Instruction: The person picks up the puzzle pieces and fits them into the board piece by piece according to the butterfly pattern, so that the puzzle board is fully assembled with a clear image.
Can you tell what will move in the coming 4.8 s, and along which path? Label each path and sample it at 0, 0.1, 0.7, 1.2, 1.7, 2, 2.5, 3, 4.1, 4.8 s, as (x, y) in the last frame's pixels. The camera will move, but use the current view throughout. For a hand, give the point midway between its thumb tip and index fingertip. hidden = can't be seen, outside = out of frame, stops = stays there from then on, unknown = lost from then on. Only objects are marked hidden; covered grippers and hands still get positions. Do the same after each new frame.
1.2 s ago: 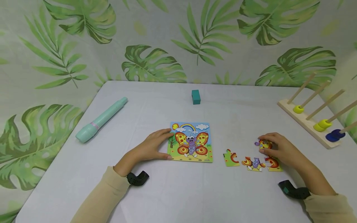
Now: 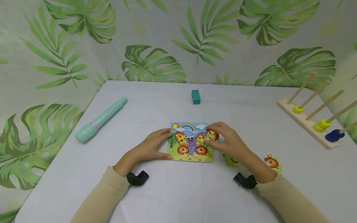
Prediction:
puzzle piece with yellow wing and purple tab: (210, 136) (205, 136) (201, 139) (200, 139) (200, 138) (200, 139) (200, 139) (203, 136) stops
right hand: (208, 136) (203, 136) (198, 140) (197, 141) (203, 136) stops

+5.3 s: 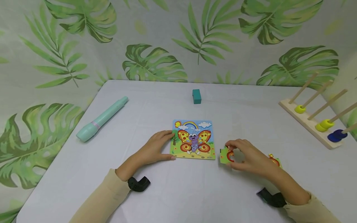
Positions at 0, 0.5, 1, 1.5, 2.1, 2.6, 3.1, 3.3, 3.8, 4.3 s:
green puzzle piece with red arc: (227, 155) (192, 147) (180, 147) (178, 148) stops
right hand: (228, 154) (193, 145) (183, 146) (182, 146) (182, 145) (182, 145) (217, 144) (236, 147) (251, 158) (250, 163)

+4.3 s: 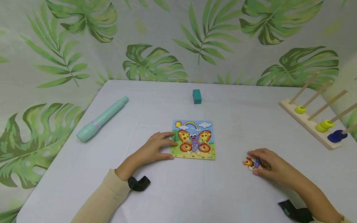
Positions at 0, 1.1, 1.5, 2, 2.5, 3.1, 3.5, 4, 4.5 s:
puzzle piece with purple butterfly body: (254, 164) (219, 149) (198, 148) (192, 149) stops
right hand: (251, 163) (215, 149) (196, 148) (189, 149) (190, 148) (195, 143) (199, 141) (249, 142) (275, 157)

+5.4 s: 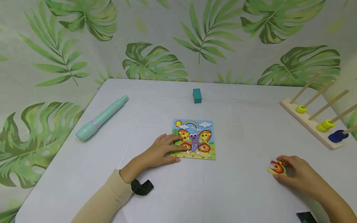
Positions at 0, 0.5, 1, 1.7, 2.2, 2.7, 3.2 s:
corner puzzle piece with orange wing: (277, 168) (271, 161) (230, 149) (206, 148) stops
right hand: (276, 167) (270, 160) (230, 148) (206, 147) (205, 148) (206, 146) (207, 146)

